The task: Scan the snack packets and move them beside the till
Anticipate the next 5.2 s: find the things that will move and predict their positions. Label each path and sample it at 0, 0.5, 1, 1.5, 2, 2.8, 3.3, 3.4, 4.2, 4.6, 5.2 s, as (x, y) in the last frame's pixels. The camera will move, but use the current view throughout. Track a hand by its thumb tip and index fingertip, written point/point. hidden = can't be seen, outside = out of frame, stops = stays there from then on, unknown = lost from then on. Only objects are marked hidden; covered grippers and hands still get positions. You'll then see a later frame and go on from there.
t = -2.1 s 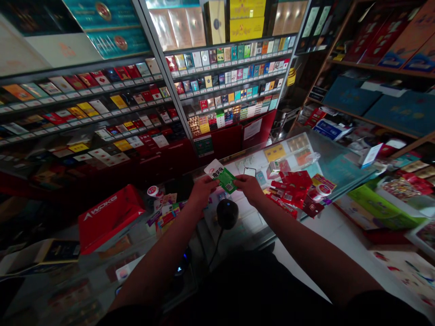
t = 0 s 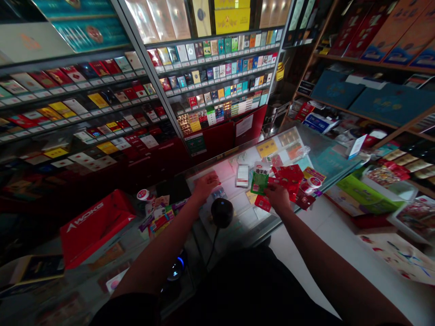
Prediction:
green and white snack packet: (259, 182) (275, 183) (291, 184) stops
purple snack stick: (180, 204) (180, 204) (180, 204) (180, 204) (180, 204) (177, 197) (175, 192) (177, 189) (202, 184) (215, 187) (222, 193)
left hand: (221, 181)/(218, 179) (214, 186)/(212, 183) (211, 188)/(208, 185) (200, 191)/(197, 189) (176, 202)/(176, 199) (173, 205)/(176, 206) (170, 202)/(174, 197) (175, 200)/(178, 194) (192, 187)/(189, 185) (202, 186)/(200, 184) (208, 187)/(206, 186)

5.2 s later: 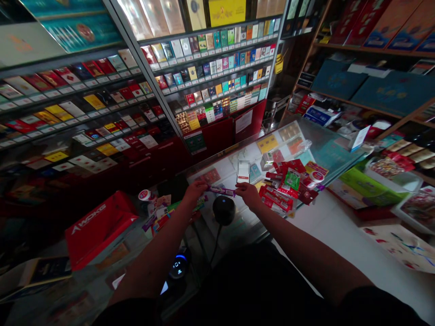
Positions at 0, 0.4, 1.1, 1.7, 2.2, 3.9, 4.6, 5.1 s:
purple snack stick: (222, 191) (230, 189) (264, 199) (274, 214) (272, 211) hidden hidden hidden
green snack stick: (197, 204) (197, 204) (197, 204) (197, 204) (197, 204) (195, 204) (192, 189) (202, 186)
left hand: (209, 186)/(206, 184) (216, 182)/(215, 183) (259, 188)/(251, 186) (267, 209)/(257, 205) (275, 219)/(269, 211) (191, 211)/(192, 207) (182, 194)/(182, 190) (195, 186)/(191, 188)
right hand: (235, 191)/(235, 187) (243, 190)/(244, 186) (273, 203)/(274, 203) (281, 216)/(283, 217) (280, 211)/(281, 211) unknown

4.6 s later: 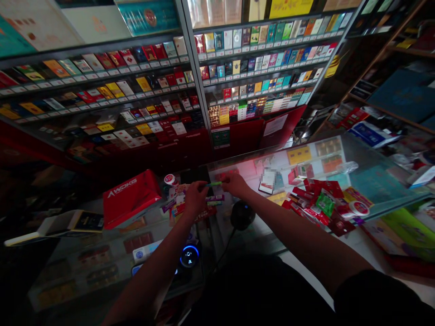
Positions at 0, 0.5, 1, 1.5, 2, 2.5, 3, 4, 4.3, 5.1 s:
green snack stick: (215, 184) (227, 185) (236, 183) (245, 183) (255, 185) (256, 192) (253, 195) (258, 195) (263, 195) (298, 214)
left hand: (206, 188)/(206, 183) (221, 184)/(216, 184) (229, 184)/(226, 181) (239, 180)/(235, 177) (250, 179)/(244, 181) (249, 187)/(246, 187) (248, 191)/(245, 188) (251, 191)/(248, 189) (255, 191)/(252, 189) (255, 193)/(252, 190)
right hand: (223, 186)/(221, 185) (233, 183)/(232, 183) (243, 185)/(240, 181) (252, 185)/(250, 182) (261, 187)/(262, 187) (262, 194)/(261, 194) (258, 198)/(259, 196) (264, 198)/(262, 198) (271, 198)/(269, 198) (305, 218)/(304, 217)

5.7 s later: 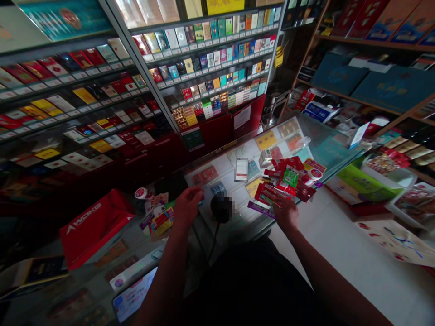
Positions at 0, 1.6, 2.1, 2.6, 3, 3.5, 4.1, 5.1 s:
purple snack stick: hidden (184, 199) (181, 197) (173, 189) (180, 185) (193, 182) (209, 179) (219, 184)
left hand: (202, 191)/(201, 189) (185, 212)/(184, 212) (182, 203)/(182, 204) (172, 194)/(170, 195) (177, 190)/(172, 189) (185, 185)/(181, 184) (200, 180)/(198, 177) (208, 182)/(204, 178)

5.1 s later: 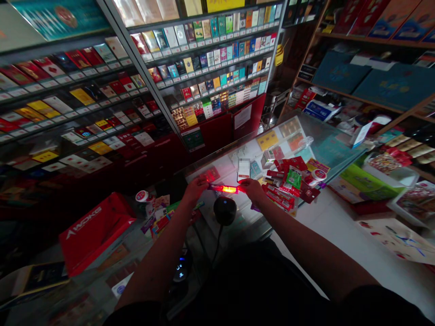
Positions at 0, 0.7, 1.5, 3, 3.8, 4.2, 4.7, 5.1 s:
purple snack stick: (225, 188) (245, 187) (287, 202) (268, 200) stops
green snack stick: hidden hidden hidden (195, 206) (198, 201) (203, 189) (212, 183) (218, 183)
right hand: (238, 188)/(239, 184) (256, 185)/(259, 181) (292, 201)/(299, 200) (262, 185)/(262, 184) (218, 184)/(216, 184) (209, 187)/(208, 186) (220, 182)/(219, 179) (226, 183)/(225, 179)

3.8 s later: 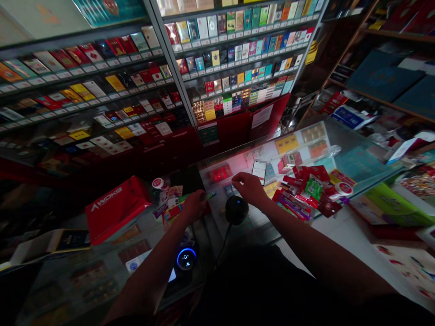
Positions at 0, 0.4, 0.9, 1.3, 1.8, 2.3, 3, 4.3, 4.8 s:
green snack stick: (210, 196) (218, 185) (228, 180) (233, 181) (238, 182) (244, 182) (247, 186) (257, 187) (290, 203)
left hand: (204, 202)/(207, 196) (212, 193)/(214, 187) (221, 184)/(218, 182) (223, 185)/(224, 181) (228, 187)/(229, 182) (235, 186)/(234, 181) (236, 187)/(236, 182) (249, 188)/(247, 180) (245, 187)/(242, 181)
right hand: (234, 182)/(232, 182) (225, 184)/(223, 182) (236, 180)/(236, 177) (242, 182)/(241, 178) (246, 183)/(245, 180) (251, 184)/(250, 180) (256, 185)/(254, 187) (265, 189)/(264, 188) (295, 201)/(294, 201)

